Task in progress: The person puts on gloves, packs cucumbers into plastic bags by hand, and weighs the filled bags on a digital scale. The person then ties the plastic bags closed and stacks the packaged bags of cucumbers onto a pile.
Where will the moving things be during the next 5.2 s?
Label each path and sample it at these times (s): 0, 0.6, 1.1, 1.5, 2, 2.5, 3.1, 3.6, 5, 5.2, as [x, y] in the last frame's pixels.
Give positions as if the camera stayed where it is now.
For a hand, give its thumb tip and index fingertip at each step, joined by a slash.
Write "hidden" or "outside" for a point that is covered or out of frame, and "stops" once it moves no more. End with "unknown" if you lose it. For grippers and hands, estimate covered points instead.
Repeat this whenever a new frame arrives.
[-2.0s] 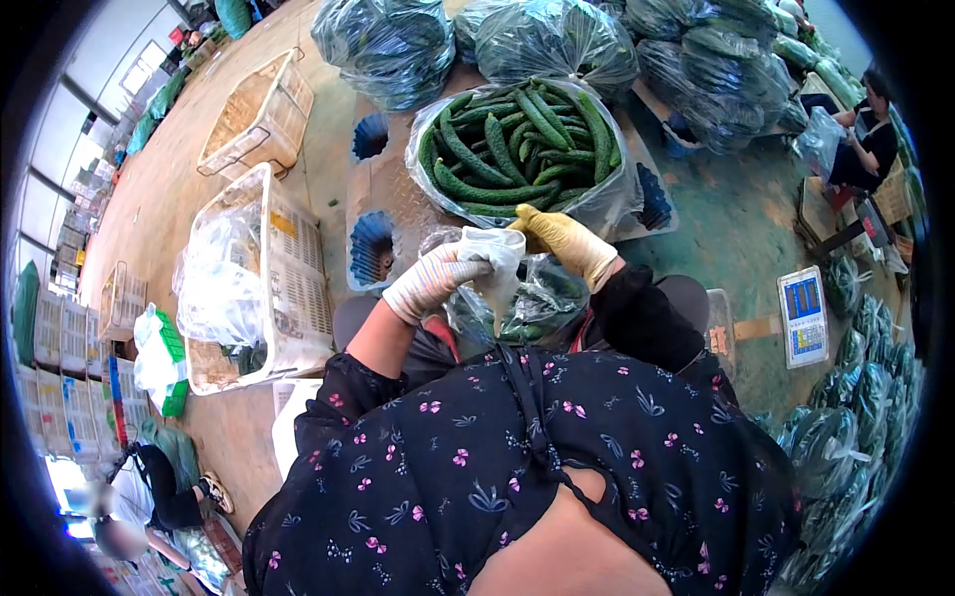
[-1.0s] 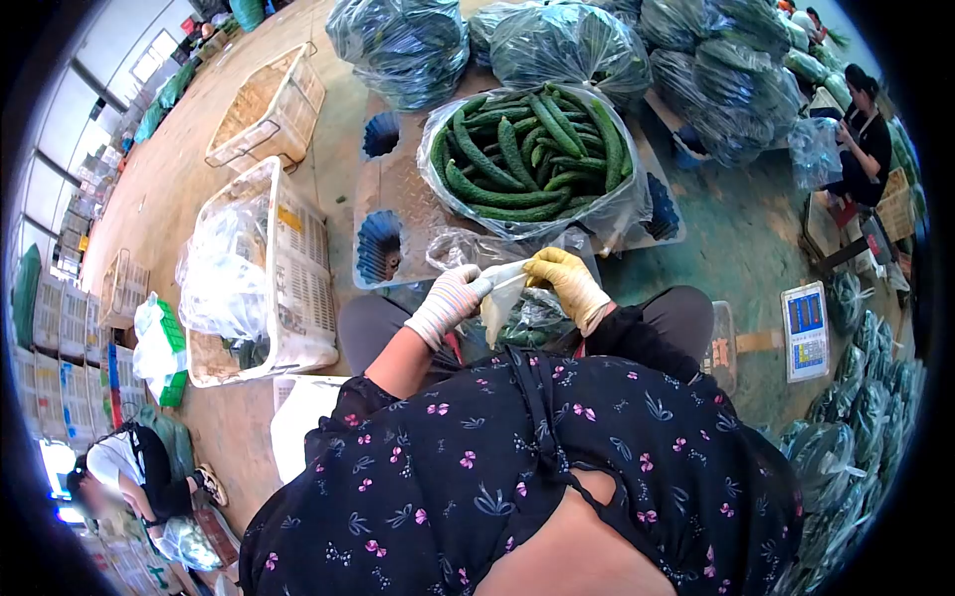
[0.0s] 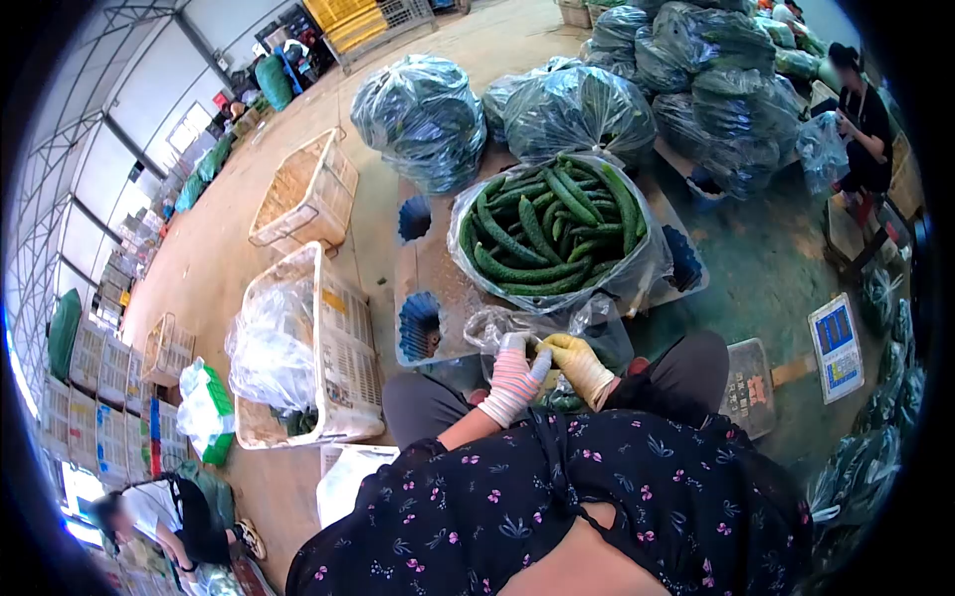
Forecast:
left hand: [546, 351]/[533, 344] [543, 382]/[555, 366] [514, 344]/[534, 322] [535, 342]/[555, 336] [512, 262]/[527, 254] [550, 282]/[562, 265] [524, 299]/[536, 276] [550, 308]/[564, 286] [448, 270]/[486, 252] [450, 292]/[467, 305]
right hand: [539, 345]/[533, 349] [527, 362]/[529, 360] [522, 347]/[521, 351] [500, 381]/[507, 378] [471, 351]/[477, 348] [476, 365]/[482, 359] [491, 343]/[498, 335] [482, 378]/[487, 371] [462, 404]/[464, 403] [529, 342]/[519, 328]

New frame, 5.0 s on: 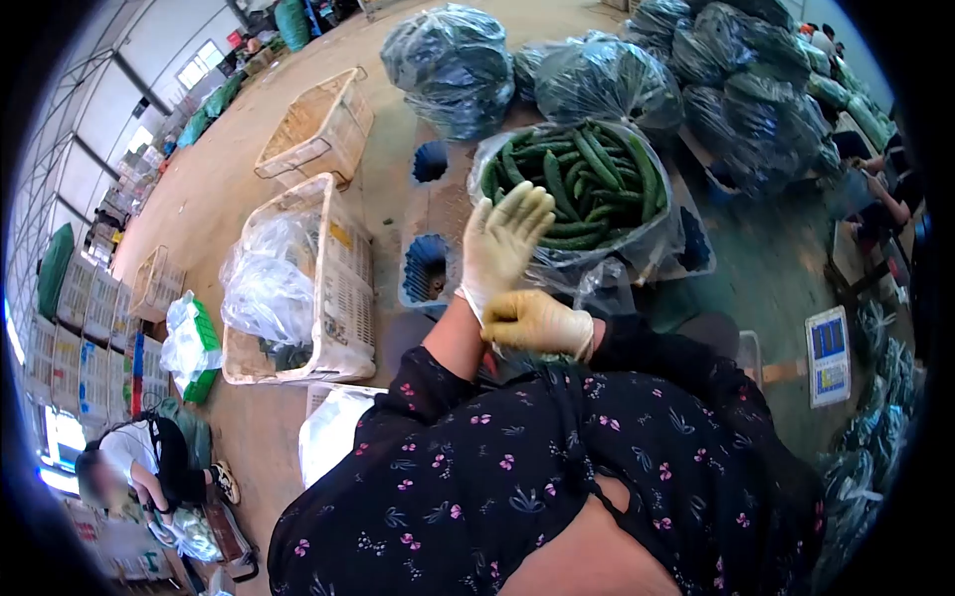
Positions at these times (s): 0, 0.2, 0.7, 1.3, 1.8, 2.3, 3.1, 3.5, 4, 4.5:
small clear plastic bag of cucumbers: [567, 298] [567, 298] [567, 298] [567, 298] [567, 298] [567, 298] [557, 312] [559, 307] [564, 313] [572, 322]
left hand: [487, 197]/[527, 186] [480, 224]/[496, 239] [571, 299]/[577, 302] [577, 289]/[585, 302] [580, 283]/[596, 288] [586, 305]/[609, 314] [540, 345]/[535, 340] [545, 333]/[552, 303] [490, 328]/[488, 332] [499, 353]/[500, 351]
right hand: [487, 336]/[487, 337] [556, 284]/[546, 269] [635, 249]/[595, 242] [631, 251]/[598, 233] [641, 257]/[607, 232] [631, 279]/[589, 253] [577, 315]/[568, 300] [597, 327]/[593, 325] [635, 335]/[649, 326] [658, 313]/[661, 288]

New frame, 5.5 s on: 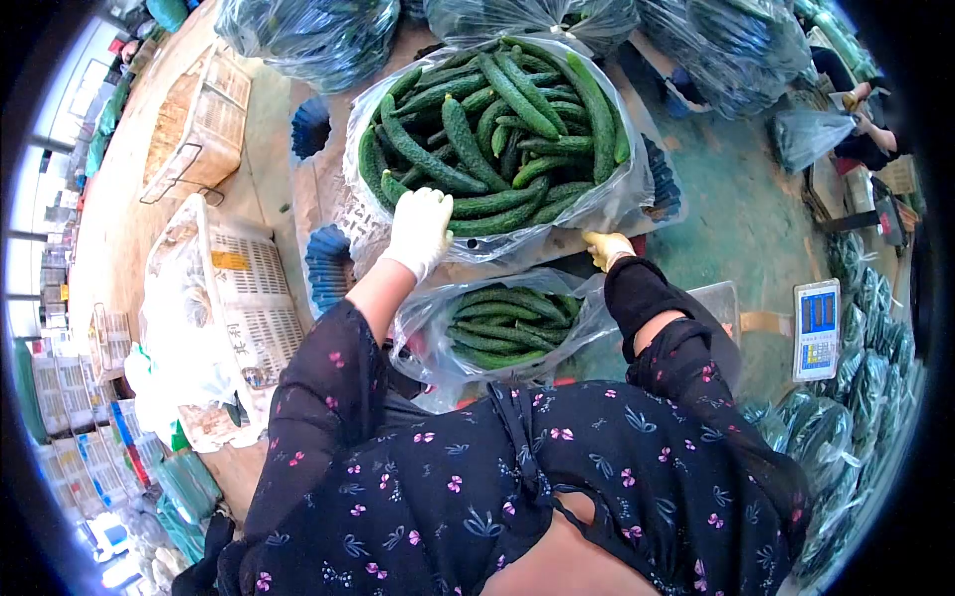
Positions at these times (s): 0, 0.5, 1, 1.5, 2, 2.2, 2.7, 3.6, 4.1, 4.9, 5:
small clear plastic bag of cucumbers: [507, 325] [507, 325] [507, 325] [502, 330] [520, 350] [509, 349] [511, 324] [526, 323] [523, 324] [530, 335] [529, 332]
long curved cucumber: [477, 206] [477, 205] [488, 235] [497, 279] [504, 339] [501, 319] hidden hidden hidden hidden hidden
curved green cucumber: [498, 222] [498, 222] [498, 222] [498, 222] [498, 222] [498, 222] [465, 227] [454, 315] [483, 350] hidden hidden
left hand: [448, 228]/[450, 198] [438, 217]/[442, 203] [431, 251]/[430, 231] [410, 331]/[367, 308] [454, 366]/[475, 336] [411, 363]/[454, 336] [406, 305]/[430, 280] [389, 317]/[428, 288] [381, 323]/[432, 311] [416, 291]/[455, 275] [417, 287]/[457, 271]
right hand: [583, 234]/[587, 248] [580, 230]/[583, 238] [555, 233]/[525, 248] [548, 348]/[534, 295] [547, 355]/[520, 330] [536, 334]/[529, 313] [498, 214]/[491, 209] [477, 343]/[475, 321] [616, 316]/[616, 300] [583, 220]/[576, 190] [572, 178]/[571, 148]

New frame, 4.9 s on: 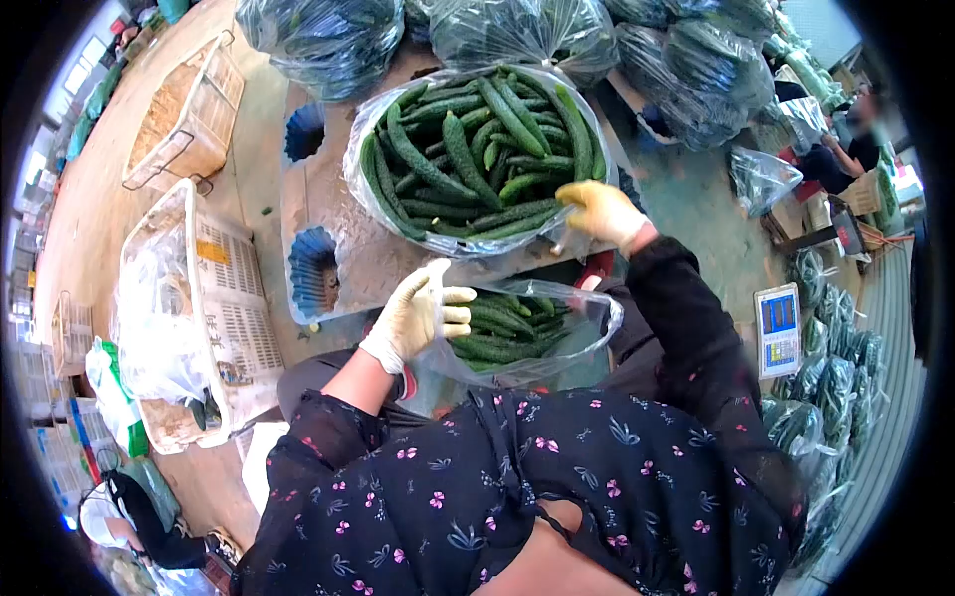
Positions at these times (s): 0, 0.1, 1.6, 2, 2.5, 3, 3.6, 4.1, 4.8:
small clear plastic bag of cucumbers: [515, 331] [514, 328] [504, 339] [526, 355] [791, 315] [747, 359] [719, 385] [713, 376] [712, 362]
short green cucumber: [528, 182] [528, 181] [529, 337] hidden hidden hidden hidden hidden hidden
left hand: [426, 268]/[456, 263] [427, 265]/[458, 259] [408, 333]/[445, 331] [439, 415]/[488, 360] unknown
right hand: [569, 222]/[562, 197] [558, 188]/[557, 163] [587, 312]/[592, 308] [641, 274]/[641, 277] [880, 294]/[871, 281] [814, 387]/[810, 383] [764, 423]/[776, 415] [755, 386]/[763, 373] [738, 313]/[741, 290]

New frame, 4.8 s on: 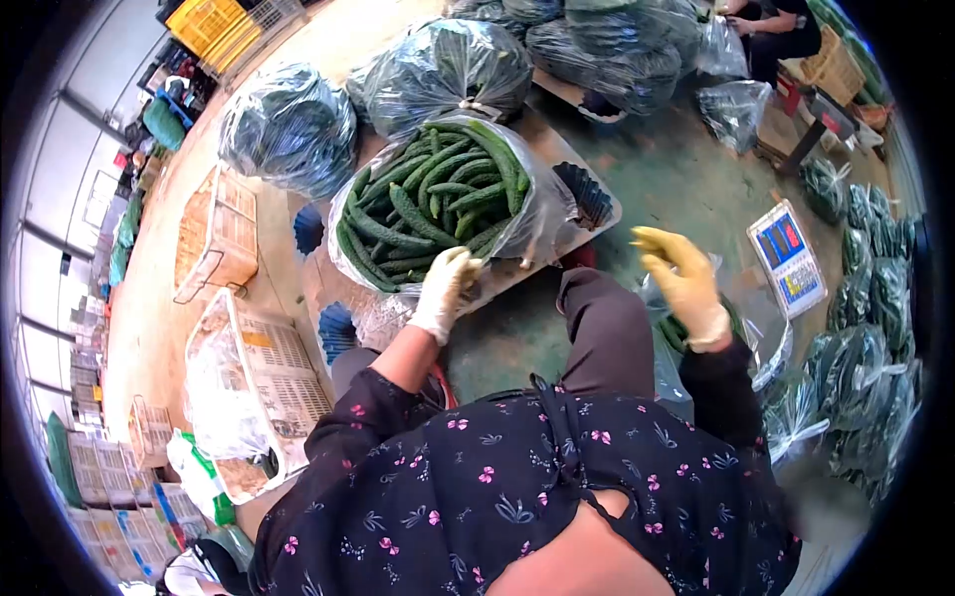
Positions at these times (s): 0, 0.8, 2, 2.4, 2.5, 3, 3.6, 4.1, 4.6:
thick dark green cucumber: [416, 218] [398, 206] [369, 266] [372, 263] [371, 261] [410, 258] [815, 361] [724, 328] [732, 338]
long dark green cucumber: [380, 232] [380, 232] [380, 294] [380, 287] [377, 281] [437, 277] [798, 362] [701, 335] [713, 354]
slender green cucumber: [501, 164] [501, 164] [488, 147] [449, 156] [420, 180] [472, 247] [805, 366] [717, 322] [690, 311]
left hand: [467, 254]/[469, 249] [364, 271]/[372, 269] [377, 274]/[392, 262] [380, 269]/[396, 260] [380, 266]/[398, 259] [446, 254]/[469, 239] [696, 309]/[675, 257] [731, 285]/[733, 292] [707, 268]/[709, 286]
right hand: [651, 259]/[645, 233] [410, 252]/[420, 208] [500, 177]/[508, 155] [461, 184]/[467, 165] [432, 213]/[440, 181] [434, 303]/[442, 256] [794, 340]/[810, 327] [692, 352]/[690, 337] [710, 306]/[717, 308]

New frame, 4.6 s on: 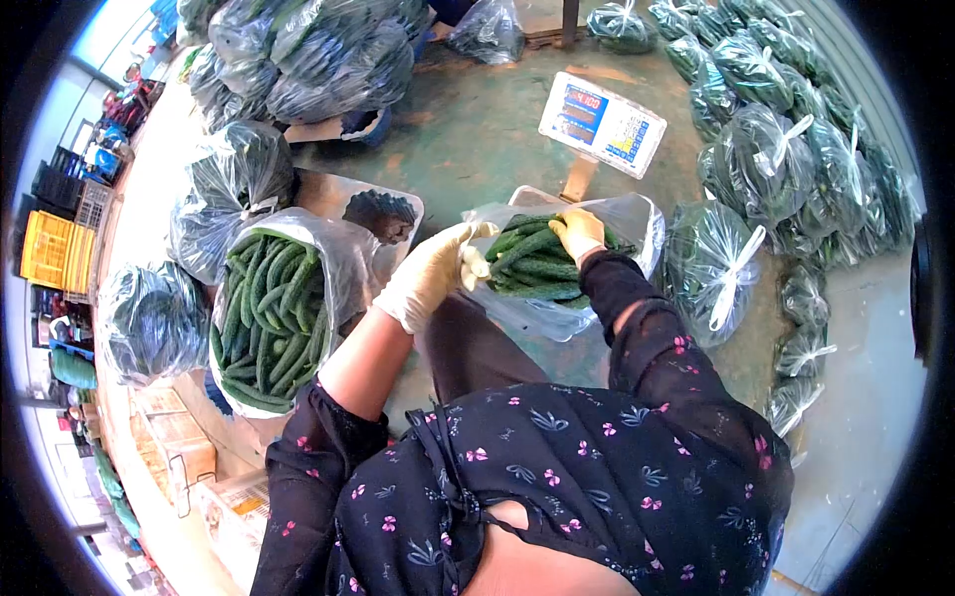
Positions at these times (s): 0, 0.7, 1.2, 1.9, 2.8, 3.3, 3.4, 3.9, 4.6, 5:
small clear plastic bag of cucumbers: [555, 265] [559, 261] [539, 244] [539, 244] [539, 244] [539, 244] [539, 244] [539, 244] [561, 269] [566, 268]
slender green cucumber: [534, 243] [544, 220] [561, 218] hidden hidden hidden hidden hidden hidden hidden
bunch of green cucumbers: hidden hidden hidden [284, 303] [283, 306] [218, 311] [218, 314] [293, 319] [594, 254] [558, 275]
left hand: [468, 224]/[493, 233] [475, 230]/[502, 231] [442, 233]/[439, 217] [318, 347]/[330, 345] [270, 389]/[284, 377] [276, 388]/[286, 375] [271, 387]/[281, 374] [268, 384]/[285, 350] [521, 238]/[521, 229] [487, 221]/[509, 209]
right hand: [550, 223]/[562, 218] [562, 234]/[570, 222] [610, 241]/[620, 209] [450, 254]/[431, 212] [301, 308]/[277, 291] [221, 317]/[207, 287] [211, 316]/[204, 292] [301, 302]/[294, 279] [592, 235]/[613, 214] [593, 252]/[592, 256]

